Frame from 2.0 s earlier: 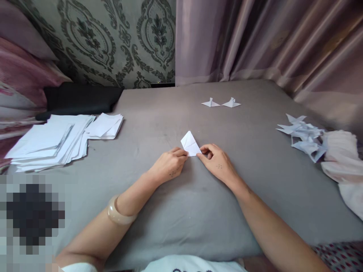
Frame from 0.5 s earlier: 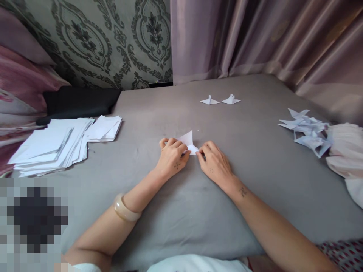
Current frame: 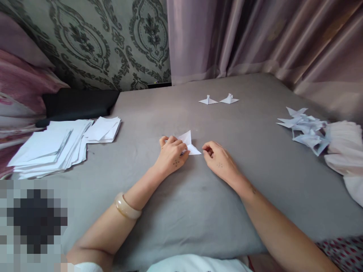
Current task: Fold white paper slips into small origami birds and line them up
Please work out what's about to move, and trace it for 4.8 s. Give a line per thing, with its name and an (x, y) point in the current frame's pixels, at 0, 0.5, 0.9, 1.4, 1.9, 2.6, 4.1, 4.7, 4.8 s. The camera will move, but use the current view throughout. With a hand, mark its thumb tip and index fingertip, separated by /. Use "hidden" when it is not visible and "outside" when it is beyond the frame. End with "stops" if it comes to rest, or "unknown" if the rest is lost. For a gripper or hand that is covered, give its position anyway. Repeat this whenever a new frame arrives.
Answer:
white folded origami paper: (189, 144) (188, 144) (187, 144) (188, 143) (190, 144) (188, 145) (174, 148) (177, 147) (177, 147)
left hand: (188, 151)/(186, 153) (185, 154)/(184, 150) (179, 149)/(181, 137) (185, 153)/(188, 152) (184, 160)/(191, 155) (184, 157)/(188, 155) (168, 149)/(168, 151) (174, 150)/(174, 144) (174, 151)/(174, 145)
right hand: (207, 152)/(203, 151) (202, 160)/(190, 159) (200, 160)/(189, 153) (202, 162)/(189, 157) (214, 157)/(202, 160) (209, 154)/(201, 151) (183, 151)/(182, 145) (183, 146)/(181, 140) (182, 147)/(180, 141)

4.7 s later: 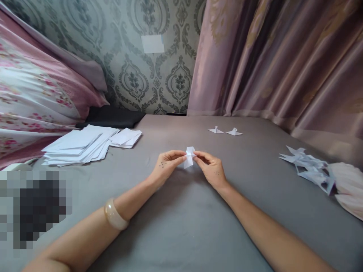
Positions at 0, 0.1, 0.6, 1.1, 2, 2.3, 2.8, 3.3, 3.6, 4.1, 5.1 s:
white folded origami paper: (189, 157) (189, 157) (187, 160) (188, 165) (190, 168) (186, 159) (188, 160) (189, 166) (192, 170) (187, 162) (187, 169)
left hand: (188, 158)/(187, 155) (188, 159)/(187, 155) (185, 160)/(185, 159) (187, 162)/(184, 164) (192, 170)/(189, 165) (188, 163)/(184, 161) (189, 166)/(185, 166) (191, 163)/(189, 168) (192, 167)/(191, 172) (186, 161)/(187, 165) (181, 171)/(187, 167)
right hand: (194, 158)/(193, 153) (193, 158)/(192, 154) (192, 159)/(190, 158) (192, 161)/(189, 162) (189, 163)/(191, 157) (191, 159)/(193, 152) (188, 162)/(186, 163) (191, 160)/(189, 164) (192, 158)/(191, 167) (189, 161)/(189, 162) (194, 172)/(190, 168)

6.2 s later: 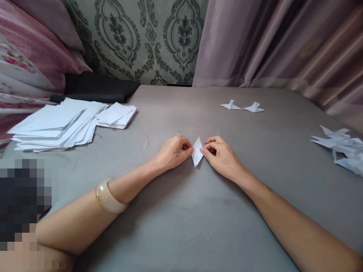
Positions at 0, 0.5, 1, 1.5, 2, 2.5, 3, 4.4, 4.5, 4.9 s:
white folded origami paper: (197, 152) (197, 153) (198, 153) (196, 153) (197, 153) (198, 152) (202, 142) (199, 158) stops
left hand: (192, 149)/(192, 152) (193, 150)/(191, 153) (190, 157)/(194, 158) (178, 149)/(186, 152) (188, 157)/(193, 157) (200, 162)/(196, 157) (197, 141)/(198, 144) (193, 157)/(194, 159) stops
right hand: (202, 149)/(204, 155) (202, 150)/(204, 155) (204, 153)/(193, 151) (205, 158)/(194, 153) (209, 157)/(199, 158) (216, 150)/(206, 149) (207, 143)/(204, 143) (206, 157)/(202, 159) (206, 155)/(203, 159) (204, 153)/(204, 158)

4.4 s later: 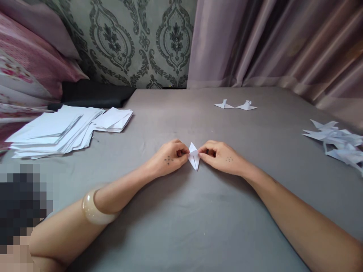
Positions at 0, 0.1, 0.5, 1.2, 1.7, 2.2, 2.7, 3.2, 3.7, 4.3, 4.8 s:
white folded origami paper: (194, 156) (194, 156) (194, 155) (194, 155) (194, 155) (195, 157) (195, 157) (193, 156) (193, 155) (196, 135) (200, 145)
left hand: (189, 155)/(190, 157) (188, 154)/(189, 157) (189, 153)/(188, 157) (190, 154)/(187, 157) (186, 162)/(192, 162) (187, 163)/(191, 164) (187, 163)/(193, 161) (175, 163)/(188, 164) (190, 155)/(186, 155) (190, 147)/(190, 146) (197, 154)/(195, 146)
right hand: (201, 155)/(197, 157) (201, 153)/(198, 157) (199, 151)/(200, 156) (198, 152)/(199, 156) (198, 152)/(195, 154) (202, 156)/(192, 152) (201, 154)/(191, 146) (197, 153)/(193, 148) (201, 155)/(195, 150) (209, 147)/(209, 141) (204, 147)/(201, 147)

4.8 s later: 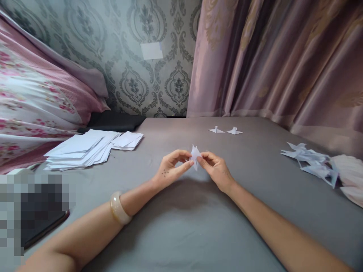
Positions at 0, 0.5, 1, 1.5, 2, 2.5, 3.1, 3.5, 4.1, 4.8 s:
white folded origami paper: (195, 157) (196, 159) (193, 160) (193, 162) (192, 163) (190, 162) (189, 163) (190, 166) stops
right hand: (197, 158)/(196, 160) (199, 158)/(194, 160) (197, 159)/(193, 161) (194, 163)/(194, 164) (195, 166)/(192, 164) (191, 163)/(189, 160) (191, 163)/(192, 159) (192, 160)/(192, 159) (192, 161)/(190, 159) (192, 158)/(194, 162)

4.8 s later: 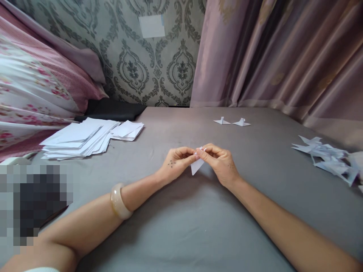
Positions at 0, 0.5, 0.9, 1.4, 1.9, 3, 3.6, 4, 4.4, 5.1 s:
white folded origami paper: (197, 161) (192, 155) (195, 154) (194, 157) (194, 162) stops
left hand: (202, 157)/(201, 157) (196, 151)/(194, 153) (192, 145)/(194, 153) (192, 155)/(192, 155) (191, 158)/(192, 160) (186, 163)/(190, 163) (188, 159)/(187, 164) (188, 159)/(184, 164) (189, 160)/(185, 164) (182, 169)/(185, 171)
right hand: (198, 151)/(200, 155) (198, 150)/(195, 151) (200, 150)/(198, 153) (199, 155)/(202, 152) (198, 160)/(198, 160) (198, 163)/(196, 166) (197, 160)/(196, 164) (197, 159)/(198, 164) (197, 159)/(199, 165) (202, 166)/(194, 166)

